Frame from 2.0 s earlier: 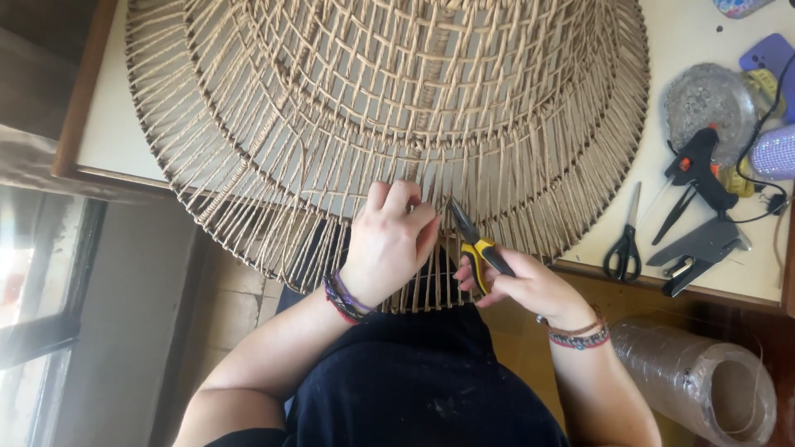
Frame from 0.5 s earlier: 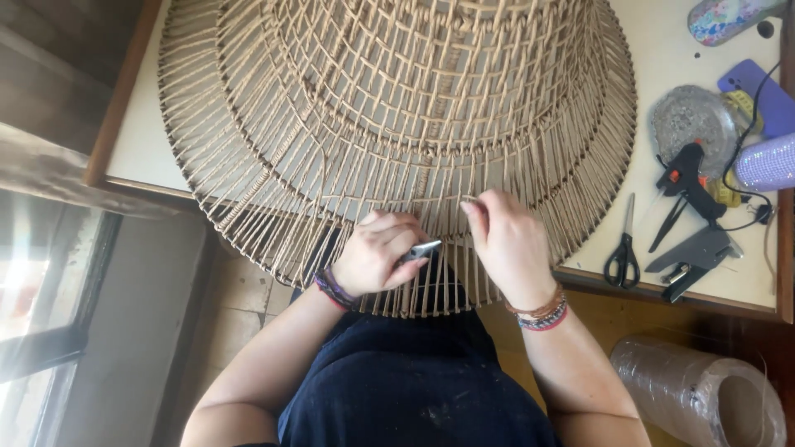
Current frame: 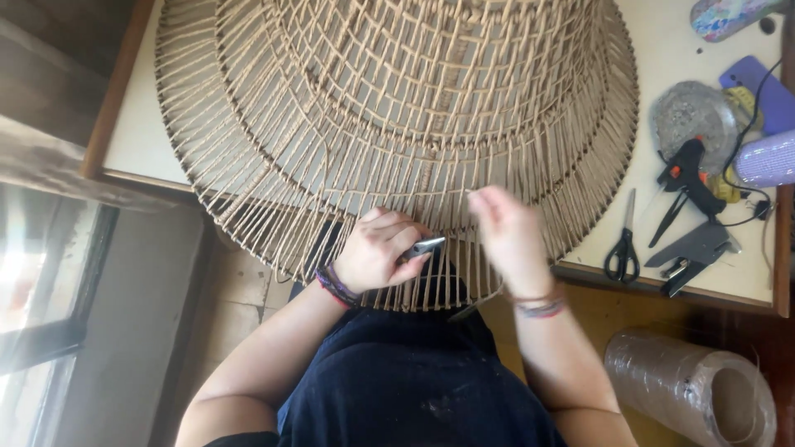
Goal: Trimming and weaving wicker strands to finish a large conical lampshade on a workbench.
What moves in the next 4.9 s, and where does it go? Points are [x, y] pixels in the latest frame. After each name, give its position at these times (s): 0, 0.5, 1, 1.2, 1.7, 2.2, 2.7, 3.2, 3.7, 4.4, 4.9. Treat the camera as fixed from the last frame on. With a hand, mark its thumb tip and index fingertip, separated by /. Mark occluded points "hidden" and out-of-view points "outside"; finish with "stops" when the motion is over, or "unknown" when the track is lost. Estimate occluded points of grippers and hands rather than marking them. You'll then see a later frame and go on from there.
yellow and black needle-nose pliers: [420, 248] [414, 258] [427, 287] [425, 280] [412, 252] [407, 251] stops
long loose wicker strand: [467, 192] [581, 171] [566, 172] [561, 175] [482, 189] [556, 190] [566, 191] [488, 191] [433, 196] [506, 176] [454, 193]
left hand: [428, 257]/[423, 242] [443, 254]/[434, 255] [452, 297]/[487, 272] [458, 290]/[469, 287] [427, 243]/[420, 244] [423, 241]/[418, 239] [418, 240]/[414, 238] [420, 238]/[410, 247] stops
right hand: [473, 197]/[472, 201] [634, 195]/[615, 210] [621, 201]/[600, 215] [608, 201]/[588, 211] [491, 187]/[494, 191] [633, 186]/[630, 196] [655, 195]/[634, 212] [519, 191]/[527, 194] [452, 193]/[464, 208] [609, 195]/[600, 204] [514, 184]/[511, 201]

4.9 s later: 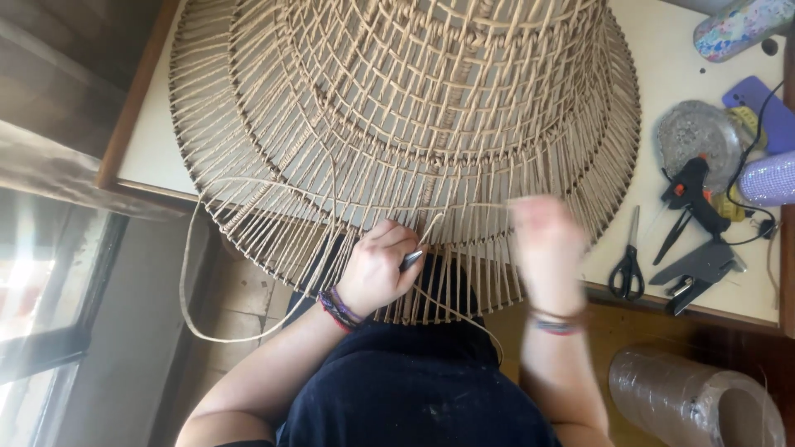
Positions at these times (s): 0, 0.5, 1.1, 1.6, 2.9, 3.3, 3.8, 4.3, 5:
yellow and black needle-nose pliers: [407, 261] [407, 260] [406, 260] [407, 258] [350, 267] [344, 279] [328, 276] [351, 270] [358, 270]
long loose wicker strand: [460, 206] [447, 207] [544, 201] [507, 179] [473, 201] [473, 202] [472, 200] [476, 199] [485, 192]
left hand: [423, 250]/[412, 259] [422, 249]/[411, 257] [422, 249]/[411, 256] [422, 249]/[411, 256] [331, 215]/[361, 212] [314, 209]/[328, 249] [277, 183]/[307, 214] [294, 180]/[315, 211] [302, 185]/[321, 217]
right hand: [519, 199]/[515, 215] [470, 206]/[476, 218] [645, 198]/[628, 220] [551, 192]/[551, 213] [490, 203]/[518, 211] [488, 203]/[526, 223] [490, 197]/[530, 220] [503, 195]/[547, 220] [515, 183]/[537, 214]

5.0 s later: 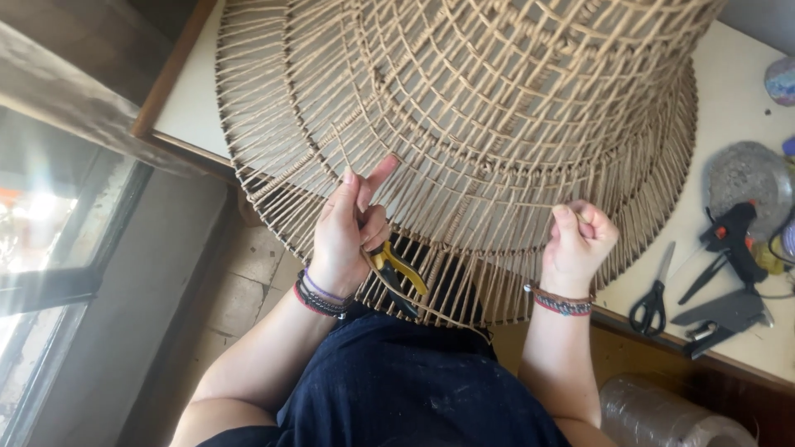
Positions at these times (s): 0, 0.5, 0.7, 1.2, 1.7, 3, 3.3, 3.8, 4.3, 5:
yellow and black needle-nose pliers: [390, 266] [383, 277] [385, 280] [310, 246] [252, 219] [519, 281] [512, 273] [446, 259] [470, 254] [466, 261]
long loose wicker strand: [532, 206] [519, 212] [522, 211] [547, 214] [515, 199] [475, 206] [472, 201] [454, 202] [456, 198] [438, 189]
left hand: [346, 169]/[361, 206] [360, 186]/[371, 228] [365, 191]/[374, 232] [330, 201]/[325, 220] [315, 141]/[310, 153] [368, 195]/[384, 176] [396, 203]/[395, 201] [392, 207]/[391, 209] [379, 179]/[379, 180] [432, 205]/[422, 212]
right hand: [558, 200]/[575, 235] [544, 207]/[571, 247] [550, 202]/[573, 246] [562, 221]/[594, 213] [536, 222]/[555, 225] [499, 300]/[493, 292] [516, 295]/[511, 275] [450, 298]/[426, 280] [480, 279]/[479, 262] [472, 298]/[448, 281]

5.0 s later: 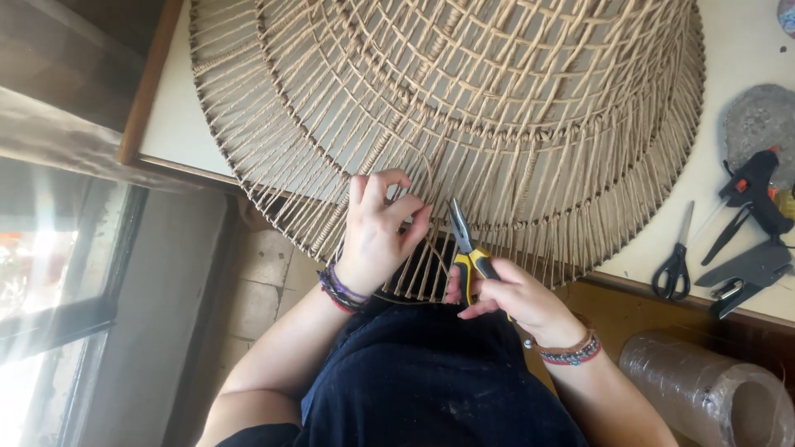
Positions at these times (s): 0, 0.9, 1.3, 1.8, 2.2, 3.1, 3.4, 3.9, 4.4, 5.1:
yellow and black needle-nose pliers: [470, 256] [531, 271] [502, 265] [488, 247] [588, 263] [511, 250] [527, 239] [556, 272] [531, 243] [609, 253]
long loose wicker strand: [431, 186] [492, 226] [466, 224] [452, 210] [520, 208] [475, 208] [476, 206] [521, 228] [488, 217] [576, 218]
left hand: [427, 204]/[416, 213] [490, 238]/[485, 220] [468, 215]/[453, 231] [455, 206]/[443, 215] [461, 232]/[437, 212] [478, 214]/[468, 223] [483, 219]/[481, 203] [521, 235]/[505, 241] [496, 218]/[481, 231] [574, 226]/[561, 223]
right hand: [479, 294]/[452, 278] [532, 295]/[530, 286] [511, 298]/[488, 278] [501, 282]/[468, 263] [578, 280]/[584, 268] [527, 279]/[496, 263] [537, 261]/[527, 249] [561, 302]/[539, 275] [548, 271]/[522, 264] [607, 282]/[597, 269]

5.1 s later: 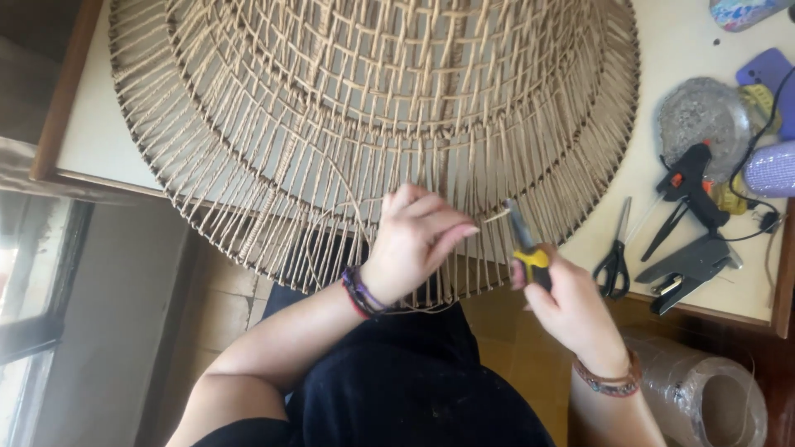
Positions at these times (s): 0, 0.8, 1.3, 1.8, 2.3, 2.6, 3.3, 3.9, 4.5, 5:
yellow and black needle-nose pliers: [530, 253] [563, 247] [515, 243] [502, 227] [505, 224] [505, 227] [568, 210] [564, 187] [463, 256] [410, 269]
large conical wicker lampshade: [376, 101] [376, 101] [376, 101] [376, 101] [376, 101] [376, 101] [376, 101] [373, 88] [363, 101] [335, 107]
long loose wicker strand: [489, 219] [493, 195] [471, 205] [468, 190] [473, 183] [472, 183] [514, 172] [492, 169] [385, 204] [343, 203]
left hand: [474, 227]/[467, 224] [438, 236]/[429, 192] [470, 203]/[454, 220] [463, 202]/[454, 216] [469, 191]/[453, 206] [470, 193]/[453, 206] [461, 210]/[438, 203] [401, 225]/[337, 165] [260, 151]/[233, 108] [355, 215]/[346, 220]
right hand: [528, 282]/[520, 270] [557, 273]/[557, 256] [532, 268]/[502, 250] [521, 254]/[489, 244] [520, 251]/[496, 240] [521, 254]/[494, 246] [552, 235]/[563, 214] [553, 211]/[562, 188] [463, 276]/[457, 262] [420, 305]/[398, 286]

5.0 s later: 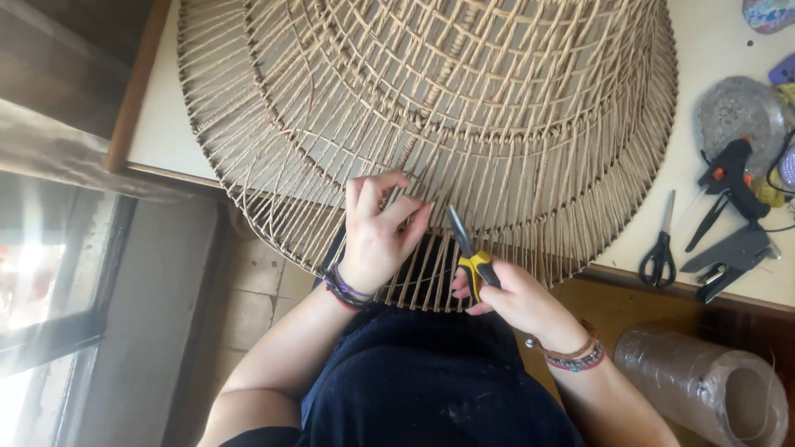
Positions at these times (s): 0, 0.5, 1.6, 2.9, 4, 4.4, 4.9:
yellow and black needle-nose pliers: [473, 260] [487, 250] [622, 262] [397, 232] [398, 241] [436, 316] [330, 276]
long loose wicker strand: [420, 195] [424, 185] [523, 212] [464, 184] [570, 168] [574, 158] [525, 195]
left hand: [431, 207]/[422, 212] [434, 208]/[419, 209] [439, 233]/[429, 220] [408, 242]/[410, 232] [416, 239]/[406, 243] [472, 307]/[497, 316] [345, 253]/[356, 234]
right hand: [485, 294]/[460, 277] [495, 279]/[482, 280] [614, 290]/[613, 268] [484, 191]/[491, 195] [658, 187]/[639, 206] [652, 177]/[628, 192] [618, 195]/[606, 218]

